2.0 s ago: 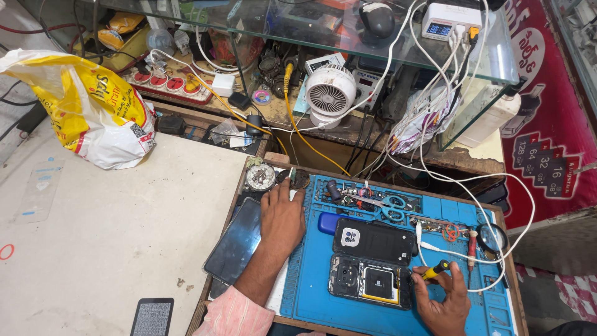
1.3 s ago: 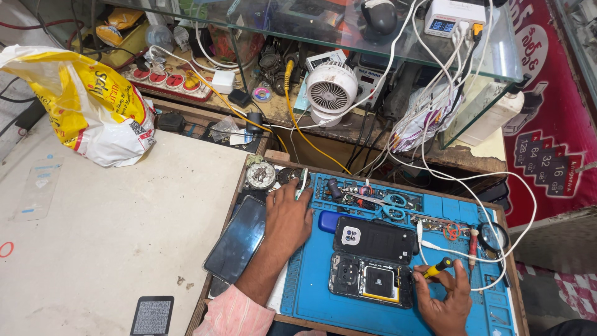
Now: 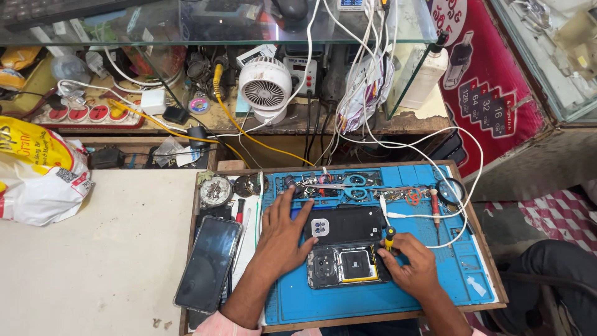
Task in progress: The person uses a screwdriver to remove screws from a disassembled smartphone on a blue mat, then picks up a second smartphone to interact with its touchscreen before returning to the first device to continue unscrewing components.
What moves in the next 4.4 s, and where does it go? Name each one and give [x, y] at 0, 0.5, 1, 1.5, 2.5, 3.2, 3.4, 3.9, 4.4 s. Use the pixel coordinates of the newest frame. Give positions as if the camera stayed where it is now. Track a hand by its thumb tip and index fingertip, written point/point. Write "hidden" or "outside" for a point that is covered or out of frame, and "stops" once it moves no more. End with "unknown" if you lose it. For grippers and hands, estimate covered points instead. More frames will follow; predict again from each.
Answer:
left hand: [315, 241]/[309, 200] [314, 241]/[308, 215] [309, 226]/[306, 210] [302, 217]/[305, 204] [300, 217]/[299, 207] [296, 218]/[299, 208] [296, 219]/[298, 208] [300, 219]/[299, 209] [303, 219]/[300, 211]

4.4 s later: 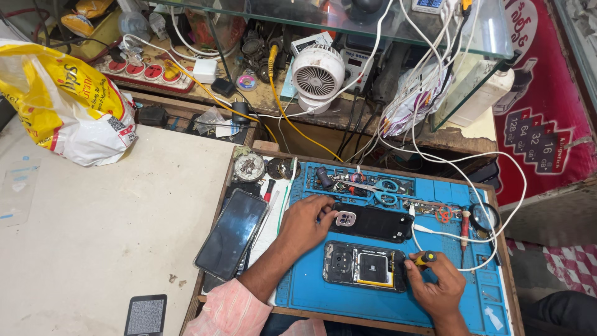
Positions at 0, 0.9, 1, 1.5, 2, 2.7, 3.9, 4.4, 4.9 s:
yellow and black screwdriver: [422, 260] [420, 260] [420, 261] [420, 265] [425, 263] [454, 259] [439, 256] [463, 254] [457, 256]
right hand: [408, 261]/[418, 260] [406, 262]/[416, 258] [407, 263]/[416, 259] [407, 265]/[418, 265] [411, 264]/[420, 262] [424, 262]/[490, 255] [418, 263]/[468, 248] [446, 258]/[499, 249] [440, 259]/[490, 249]

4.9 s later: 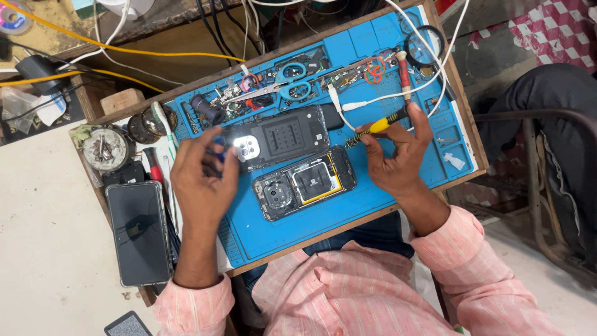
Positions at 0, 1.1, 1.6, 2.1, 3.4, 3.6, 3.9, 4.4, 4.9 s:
yellow and black screwdriver: [379, 126] [360, 136] [355, 141] [362, 135] [357, 142] [354, 147] [360, 140] [357, 138] [344, 147]
black phone back cover: [279, 137] [269, 122] [271, 124] [271, 124] [274, 131] [273, 131] [273, 132] [260, 133] [263, 132]
left hand: [235, 152]/[222, 128] [289, 173]/[282, 150] [291, 175]/[286, 154] [290, 175]/[285, 154] [263, 162]/[254, 144] [265, 164]/[257, 144] [266, 165]/[256, 145] [290, 177]/[282, 158] [296, 175]/[292, 169]
right hand: [364, 135]/[411, 104] [348, 145]/[374, 127] [351, 145]/[369, 131] [354, 146]/[378, 126] [358, 150]/[377, 131] [353, 156]/[372, 135] [363, 144]/[382, 126] [359, 143]/[391, 124] [347, 152]/[377, 131]

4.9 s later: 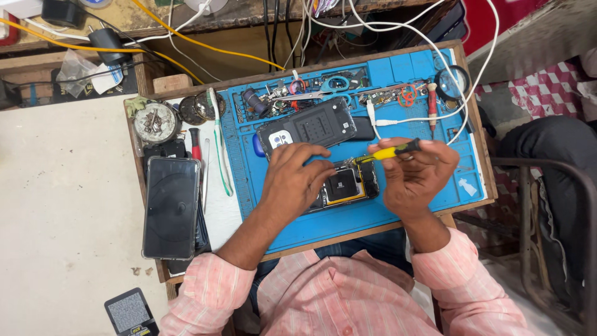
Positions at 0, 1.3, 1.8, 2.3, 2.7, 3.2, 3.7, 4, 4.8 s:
yellow and black screwdriver: [385, 153] [394, 156] [390, 158] [389, 155] [376, 155] [373, 153] [374, 149] [372, 147] [372, 144]
left hand: [331, 174]/[328, 168] [305, 176]/[284, 99] [306, 172]/[291, 104] [309, 169]/[298, 106] [311, 166]/[303, 119] [312, 178]/[311, 146] [315, 183]/[314, 150] [317, 182]/[317, 151] [318, 179]/[318, 147]
right hand: [386, 159]/[420, 143] [393, 161]/[419, 152] [388, 161]/[410, 152] [379, 159]/[406, 150] [369, 164]/[392, 151] [375, 157]/[395, 145] [360, 158]/[386, 138] [369, 152]/[393, 139] [366, 156]/[389, 135]

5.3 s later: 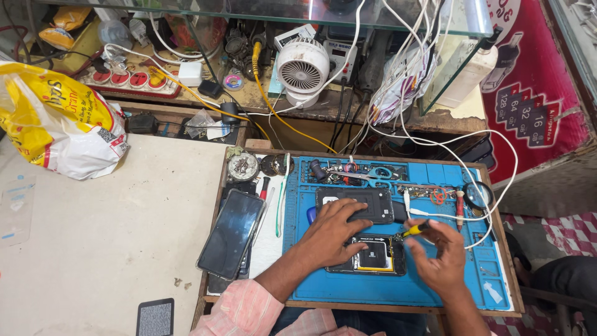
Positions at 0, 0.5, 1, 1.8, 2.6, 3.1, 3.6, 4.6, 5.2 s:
yellow and black screwdriver: [415, 230] [418, 231] [422, 233] [437, 235] [431, 236] [423, 233] [423, 232] [437, 246] [432, 255]
left hand: [365, 250]/[369, 226] [371, 253]/[371, 235] [369, 243]/[368, 239] [363, 225]/[362, 215] [361, 223]/[362, 217] [363, 227]/[362, 217] [362, 228]/[361, 218] [351, 221]/[352, 211] [356, 230]/[354, 215]
right hand: [412, 240]/[433, 224] [415, 235]/[443, 224] [419, 236]/[450, 226] [434, 241]/[461, 233] [428, 241]/[451, 232] [414, 241]/[437, 227] [419, 241]/[441, 226] [434, 251]/[464, 241] [427, 260]/[457, 250]

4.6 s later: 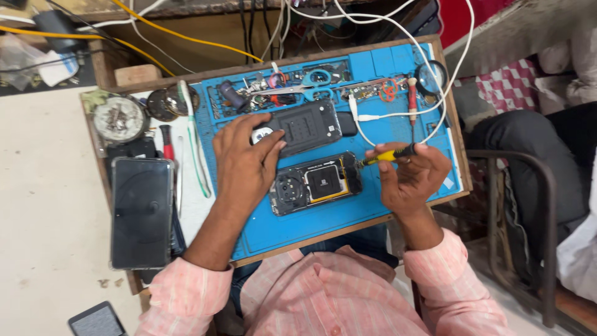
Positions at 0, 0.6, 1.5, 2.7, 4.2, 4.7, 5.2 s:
yellow and black screwdriver: [386, 156] [381, 166] [328, 178] [372, 155] [358, 178] [359, 171] [376, 173]
left hand: [283, 148]/[281, 134] [290, 156]/[284, 139] [337, 296]/[348, 282] outside [335, 191]/[337, 173] [332, 192]/[336, 173] [334, 197]/[334, 189]
right hand: [383, 160]/[418, 145] [376, 170]/[408, 156] [327, 182]/[341, 169] [380, 139]/[357, 142] [357, 187]/[378, 172] [354, 177]/[377, 163] [368, 176]/[405, 164]

